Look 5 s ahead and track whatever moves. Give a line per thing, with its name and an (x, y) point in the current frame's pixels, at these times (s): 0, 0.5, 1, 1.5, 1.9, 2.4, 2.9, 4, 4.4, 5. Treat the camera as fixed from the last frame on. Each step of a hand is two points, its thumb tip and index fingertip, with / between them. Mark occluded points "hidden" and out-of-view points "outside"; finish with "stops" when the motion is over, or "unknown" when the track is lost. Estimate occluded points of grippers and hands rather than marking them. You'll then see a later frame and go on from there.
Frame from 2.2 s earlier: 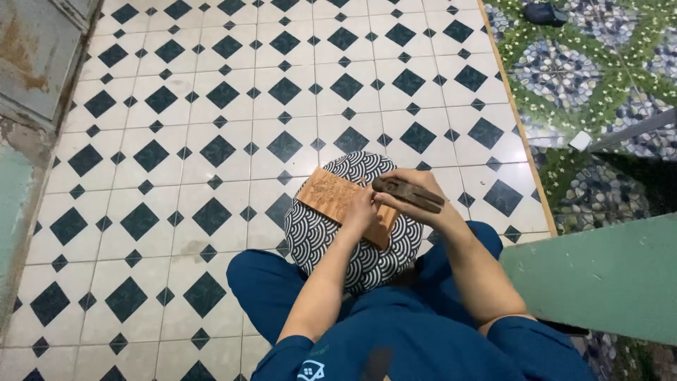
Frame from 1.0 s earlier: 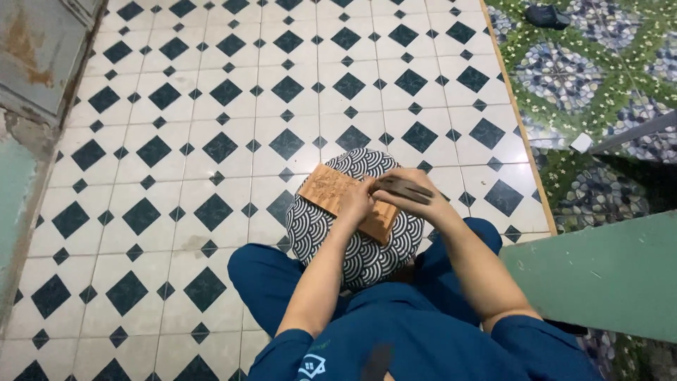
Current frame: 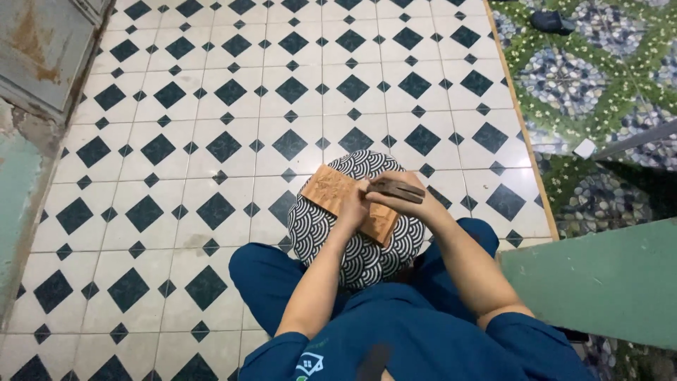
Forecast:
claw hammer: (396, 190) (402, 200) (399, 202) (404, 199) (400, 199) (391, 203) (398, 193) (399, 204) stops
wooden-handled carving chisel: (364, 188) (362, 194) (371, 197) (366, 193) (367, 197) (361, 196) (364, 196) (367, 200) (357, 203) (368, 205)
right hand: (365, 196)/(369, 182) (364, 212)/(373, 201) (367, 213)/(368, 200) (371, 206)/(374, 195) (371, 205)/(369, 185) (363, 210)/(365, 196) (365, 197)/(368, 178) (370, 212)/(371, 196) (369, 212)/(369, 201) (375, 211)/(377, 198)

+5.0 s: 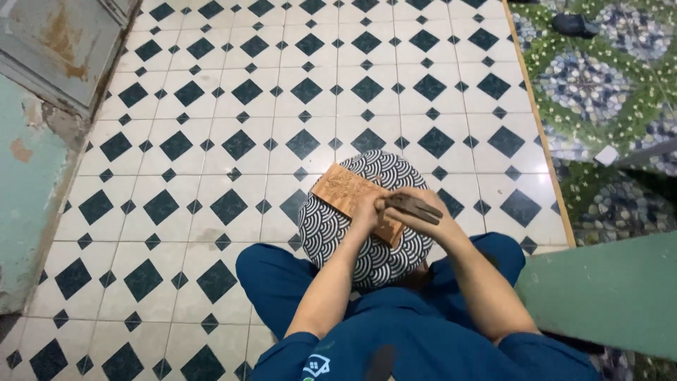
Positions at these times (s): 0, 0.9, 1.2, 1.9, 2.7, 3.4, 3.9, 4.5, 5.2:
claw hammer: (411, 207) (403, 211) (405, 205) (411, 203) (423, 205) (411, 201) (412, 196) (398, 201) (404, 211)
wooden-handled carving chisel: (380, 204) (370, 194) (372, 197) (381, 198) (385, 195) (375, 192) stops
left hand: (388, 207)/(389, 198) (382, 198)/(378, 194) (380, 200)/(380, 194) (388, 202)/(387, 191) (388, 203)/(386, 195) (385, 197)/(380, 192) (388, 199)/(381, 193) (382, 193)/(377, 191) (379, 197)/(377, 196)
right hand: (386, 209)/(388, 197) (376, 217)/(376, 200) (376, 209)/(374, 189) (381, 204)/(380, 184) (390, 206)/(393, 187) (378, 203)/(379, 181) (378, 196)/(382, 177) (375, 201)/(374, 184) (380, 210)/(379, 194)

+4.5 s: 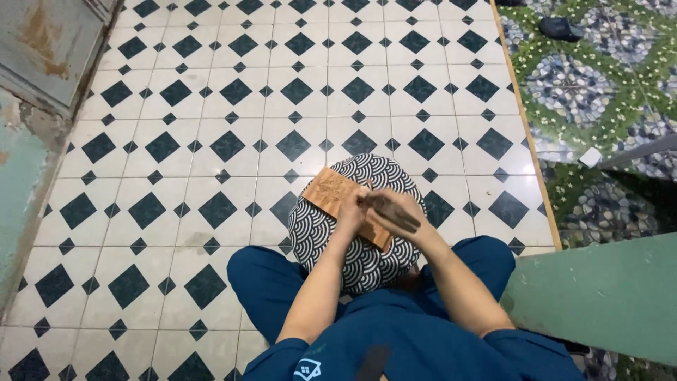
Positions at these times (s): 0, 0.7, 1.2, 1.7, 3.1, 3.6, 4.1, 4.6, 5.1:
claw hammer: (389, 211) (395, 220) (394, 229) (396, 210) (387, 217) (390, 206) (393, 199) (387, 207) (387, 205)
right hand: (367, 210)/(365, 193) (372, 220)/(371, 203) (369, 227)/(372, 213) (367, 209)/(369, 189) (359, 219)/(360, 204) (364, 203)/(370, 196) (362, 201)/(365, 182) (362, 207)/(363, 192) (356, 204)/(358, 186)

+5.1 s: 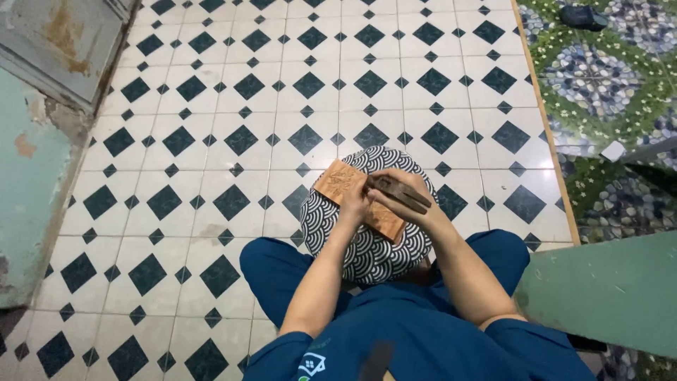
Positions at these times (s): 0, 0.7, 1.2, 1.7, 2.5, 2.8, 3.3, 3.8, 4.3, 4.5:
claw hammer: (399, 192) (399, 209) (396, 191) (404, 199) (400, 196) (404, 201) (399, 202) (402, 203) stops
wooden-handled carving chisel: (367, 187) (358, 184) (370, 193) (374, 196) (370, 193) (374, 194) (370, 189) (375, 199) stops
left hand: (376, 188)/(374, 179) (368, 187)/(359, 189) (380, 193)/(375, 183) (386, 199)/(385, 184) (376, 195)/(378, 184) (377, 203)/(382, 190) (373, 195)/(371, 187) (378, 201)/(381, 187) stops
right hand: (368, 190)/(370, 173) (375, 188)/(378, 172) (365, 191)/(370, 177) (370, 199)/(373, 183) (369, 193)/(370, 175) (368, 203)/(368, 189) (371, 205)/(372, 188) (370, 205)/(372, 189) (377, 207)/(375, 192) (377, 208)/(377, 190)

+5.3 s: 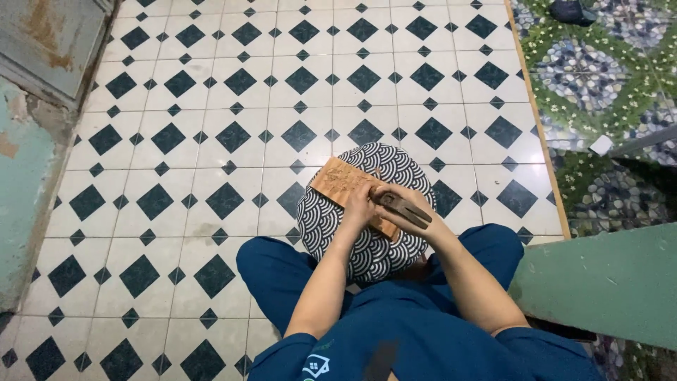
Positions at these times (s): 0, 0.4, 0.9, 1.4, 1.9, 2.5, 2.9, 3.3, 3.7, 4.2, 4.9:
claw hammer: (402, 207) (405, 201) (402, 197) (404, 201) (398, 205) (403, 205) (403, 205) (397, 221) (402, 200) (401, 201) (403, 206)
wooden-handled carving chisel: (373, 194) (371, 193) (370, 190) (358, 181) (369, 193) (370, 195) (372, 197) (368, 192) (369, 193) (373, 197) (374, 197)
left hand: (376, 195)/(378, 189) (377, 194)/(378, 187) (374, 197)/(374, 188) (369, 185)/(362, 184) (374, 194)/(376, 184) (377, 194)/(378, 193) (380, 198)/(378, 196) (374, 191)/(372, 190) (376, 193)/(377, 187) (385, 199)/(382, 190) (381, 199)/(383, 190)
right hand: (374, 206)/(372, 191) (376, 202)/(375, 184) (372, 195)/(371, 177) (375, 204)/(376, 189) (367, 210)/(366, 193) (373, 205)/(370, 186) (372, 199)/(372, 194) (363, 210)/(364, 192) (371, 200)/(370, 178) (372, 203)/(369, 185) (372, 209)/(372, 189)

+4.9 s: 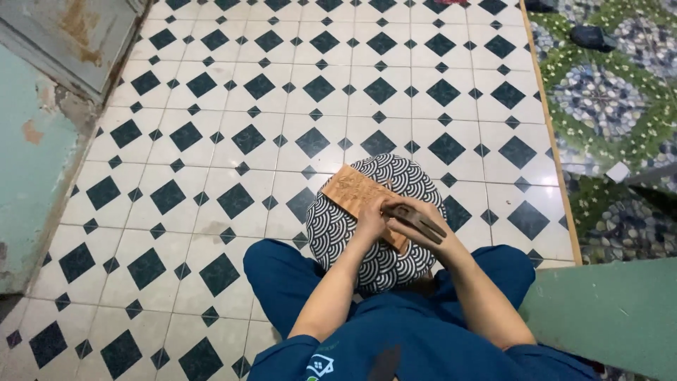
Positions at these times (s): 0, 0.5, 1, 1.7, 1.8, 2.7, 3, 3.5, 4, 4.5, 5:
claw hammer: (415, 220) (415, 223) (414, 215) (424, 208) (422, 209) (415, 212) (415, 208) (416, 214) (431, 213) (410, 229) (415, 237)
wooden-handled carving chisel: (385, 208) (384, 196) (384, 197) (373, 196) (378, 197) (379, 199) (381, 201) (385, 208) (382, 197) (376, 199) (365, 190)
left hand: (392, 212)/(394, 203) (390, 197)/(386, 193) (389, 202)/(387, 196) (389, 196)/(380, 194) (388, 201)/(383, 198) (386, 203)/(382, 197) (392, 208)/(384, 202) (395, 211)/(391, 208) (390, 195)/(387, 199) (383, 199)/(379, 194) (378, 192)/(367, 187)
right hand: (384, 220)/(385, 201) (387, 222)/(388, 207) (381, 218)/(383, 199) (389, 209)/(393, 187) (386, 211)/(389, 185) (382, 214)/(384, 196) (381, 211)/(384, 187) (383, 218)/(385, 197) (398, 214)/(397, 189) (384, 226)/(378, 209) (412, 217)/(403, 219)

